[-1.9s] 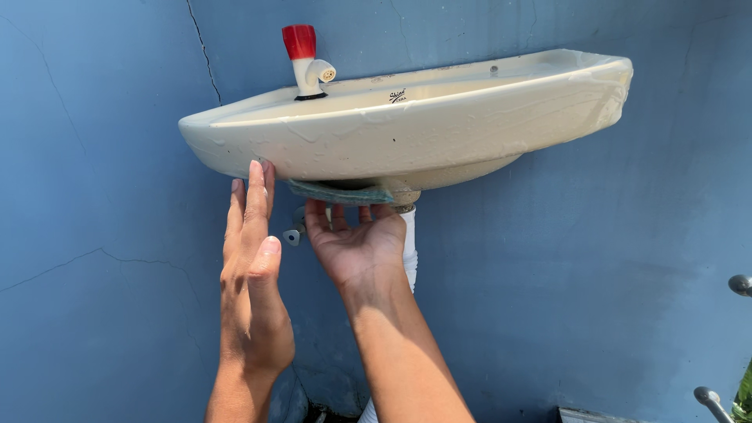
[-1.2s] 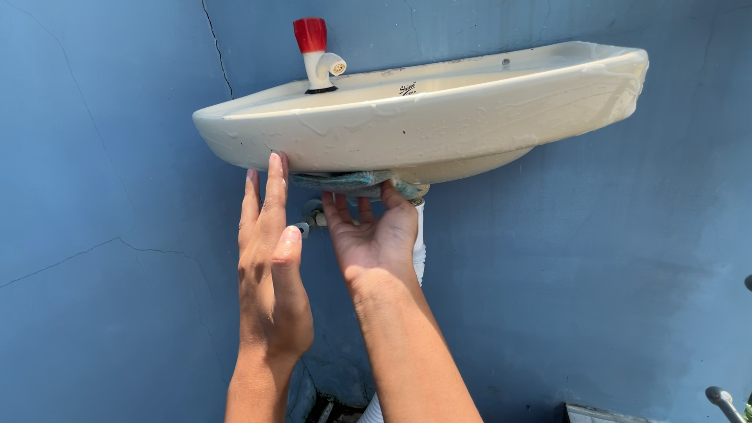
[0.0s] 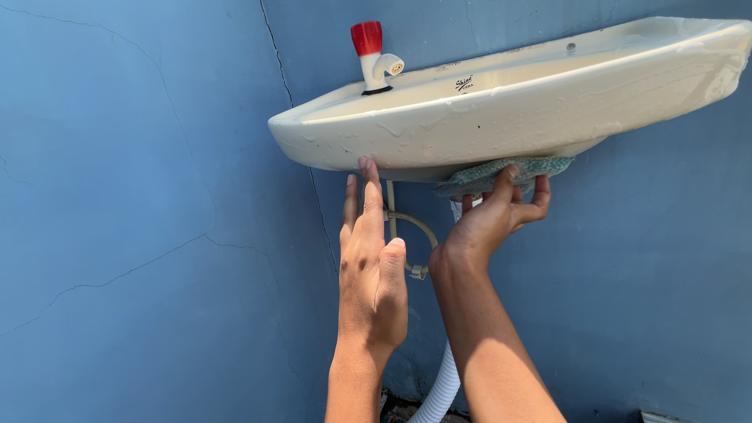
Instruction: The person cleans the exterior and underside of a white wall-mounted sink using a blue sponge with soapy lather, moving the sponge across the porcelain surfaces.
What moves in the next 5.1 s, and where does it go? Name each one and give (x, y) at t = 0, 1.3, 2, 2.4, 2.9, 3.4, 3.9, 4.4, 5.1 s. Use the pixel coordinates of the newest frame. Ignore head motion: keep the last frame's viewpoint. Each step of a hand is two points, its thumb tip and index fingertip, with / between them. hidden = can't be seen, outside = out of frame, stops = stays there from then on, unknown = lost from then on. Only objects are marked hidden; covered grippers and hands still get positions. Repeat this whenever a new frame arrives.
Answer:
blue sponge scrub pad: (503, 173) (550, 162) (538, 165) (510, 173) (440, 188) (560, 160) (528, 173) (399, 184) (524, 176)
left hand: (394, 235)/(365, 168) (403, 262)/(361, 170) (398, 252)/(360, 171) (386, 234)/(366, 170) (405, 233)/(371, 169) (411, 230)/(368, 171) (402, 231)/(373, 170) (396, 227)/(369, 170) (396, 232)/(358, 171)
right hand: (518, 171)/(544, 178) (589, 154)/(597, 163) (566, 162)/(559, 165) (541, 172)/(505, 160) (465, 178)/(428, 172) (593, 157)/(608, 156) (549, 172)/(503, 166) (442, 176)/(394, 172) (572, 173)/(543, 165)

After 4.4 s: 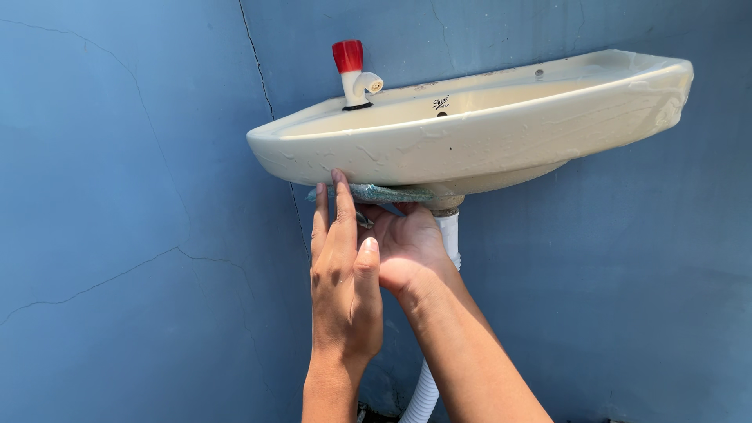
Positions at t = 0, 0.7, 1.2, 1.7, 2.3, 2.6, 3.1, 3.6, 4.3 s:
blue sponge scrub pad: (370, 195) (488, 189) (374, 209) (378, 208) (363, 204) (368, 205) (430, 204) (346, 204) (337, 201)
left hand: (363, 239)/(340, 182) (362, 243)/(329, 183) (347, 237)/(344, 218) (394, 222)/(346, 201) (417, 208)/(349, 189) (409, 221)/(344, 199) (492, 219)/(413, 200) (382, 233)/(317, 191) (349, 227)/(309, 183)
right hand: (411, 189)/(366, 184) (529, 188)/(505, 179) (409, 214)/(364, 214) (555, 167)/(610, 152) (495, 117)/(484, 118) (498, 118)/(484, 122) (498, 120)/(486, 123) (496, 119)/(479, 121) (494, 121)/(475, 123)

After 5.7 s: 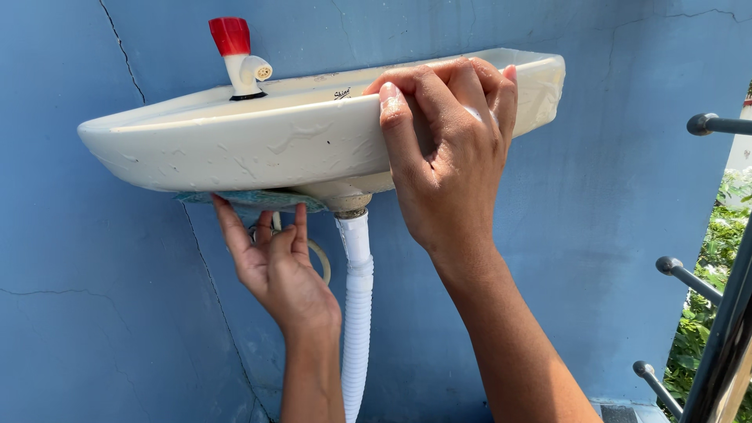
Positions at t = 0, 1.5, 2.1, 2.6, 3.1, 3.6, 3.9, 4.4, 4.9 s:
blue sponge scrub pad: (251, 201) (278, 198) (301, 196) (237, 201) (276, 110) (255, 133) (278, 133) (307, 129) (321, 141)
left hand: (290, 232)/(214, 191) (338, 226)/(255, 183) (346, 203)/(242, 213) (252, 206)/(179, 205) (341, 178)/(296, 111) (313, 182)/(254, 124) (329, 194)/(301, 136) (408, 200)/(345, 133) (382, 203)/(352, 139)
right hand: (391, 93)/(372, 101) (385, 101)/(372, 94) (384, 103)/(370, 93) (382, 105)/(370, 88) (389, 102)/(376, 89) (389, 103)/(381, 87) (370, 111)/(378, 82) (381, 98)/(376, 88) (395, 81)/(374, 84)

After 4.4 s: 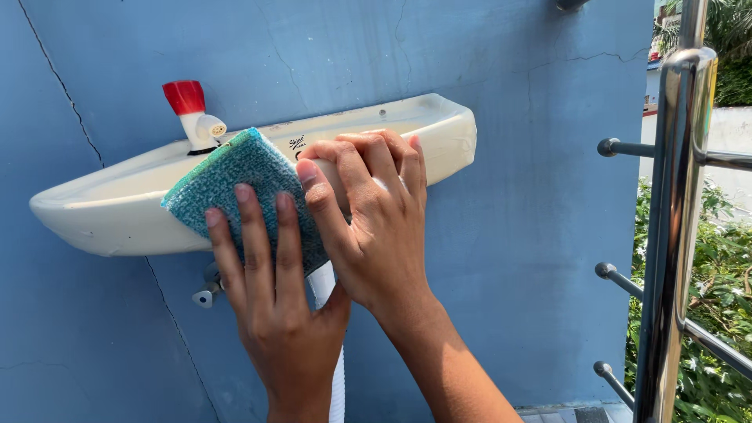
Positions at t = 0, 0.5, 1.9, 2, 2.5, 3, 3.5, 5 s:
blue sponge scrub pad: (249, 197) (264, 205) (131, 234) (126, 240) (121, 240) (139, 259) (153, 257) (229, 245)
left hand: (347, 249)/(283, 200) (326, 254)/(291, 203) (175, 283)/(96, 212) (181, 294)/(89, 217) (165, 289)/(78, 214) (193, 308)/(98, 241) (206, 307)/(116, 239) (322, 263)/(207, 252)
right hand: (308, 174)/(308, 160) (315, 163)/(306, 157) (280, 173)/(290, 165) (279, 173)/(293, 159) (280, 170)/(291, 160) (282, 168)/(290, 161) (268, 176)/(280, 167) (235, 195)/(252, 166)

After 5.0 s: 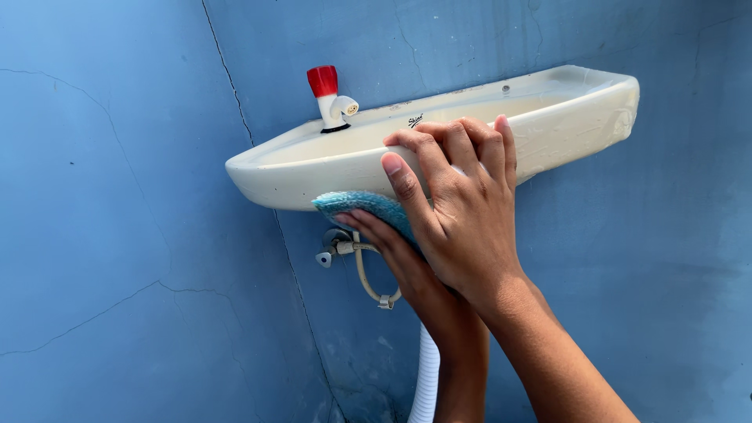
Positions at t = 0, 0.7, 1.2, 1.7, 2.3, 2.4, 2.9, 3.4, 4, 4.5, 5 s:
blue sponge scrub pad: (370, 211) (372, 216) (314, 221) (293, 228) (302, 221) (324, 218) (291, 232) (394, 214) (372, 216) (417, 222) (335, 219)
left hand: (446, 233)/(355, 216) (436, 230)/(352, 218) (378, 249)/(287, 215) (336, 246)/(280, 206) (360, 240)/(281, 200) (382, 237)/(300, 202) (334, 253)/(287, 207) (446, 255)/(368, 204) (426, 254)/(349, 208) (470, 255)/(392, 218) (390, 250)/(305, 207)
right hand: (393, 166)/(397, 143) (404, 158)/(398, 145) (415, 159)/(395, 149) (430, 169)/(449, 135) (436, 175)/(444, 134) (435, 175)/(443, 134) (438, 170)/(444, 134) (447, 157)/(443, 136) (445, 155)/(445, 138) stops

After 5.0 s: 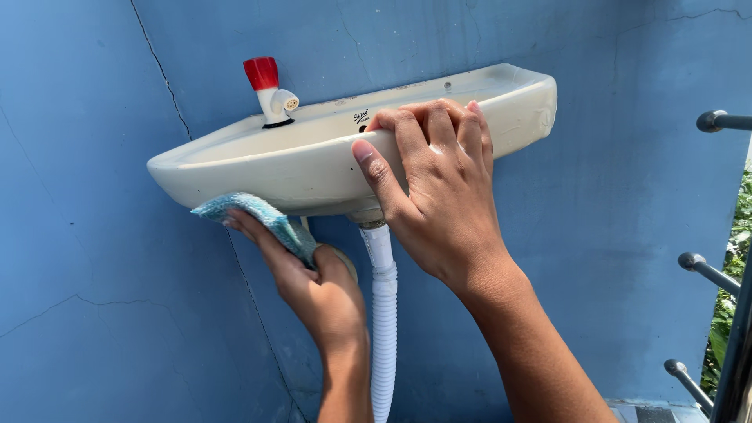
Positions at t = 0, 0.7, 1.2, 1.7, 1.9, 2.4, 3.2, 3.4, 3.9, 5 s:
blue sponge scrub pad: (261, 221) (291, 215) (245, 215) (254, 200) (245, 207) (271, 193) (288, 204) (334, 173) (359, 178) (289, 210)
left hand: (324, 252)/(225, 208) (350, 248)/(264, 204) (300, 252)/(214, 192) (294, 253)/(229, 170) (287, 248)/(214, 176) (305, 250)/(251, 163) (328, 244)/(278, 172) (386, 226)/(377, 161) (417, 230)/(385, 176) (327, 249)/(274, 186)
right hand: (364, 152)/(375, 131) (348, 157)/(381, 126) (351, 155)/(389, 130) (355, 144)/(382, 131) (358, 141)/(383, 131) (365, 136)/(383, 126) stops

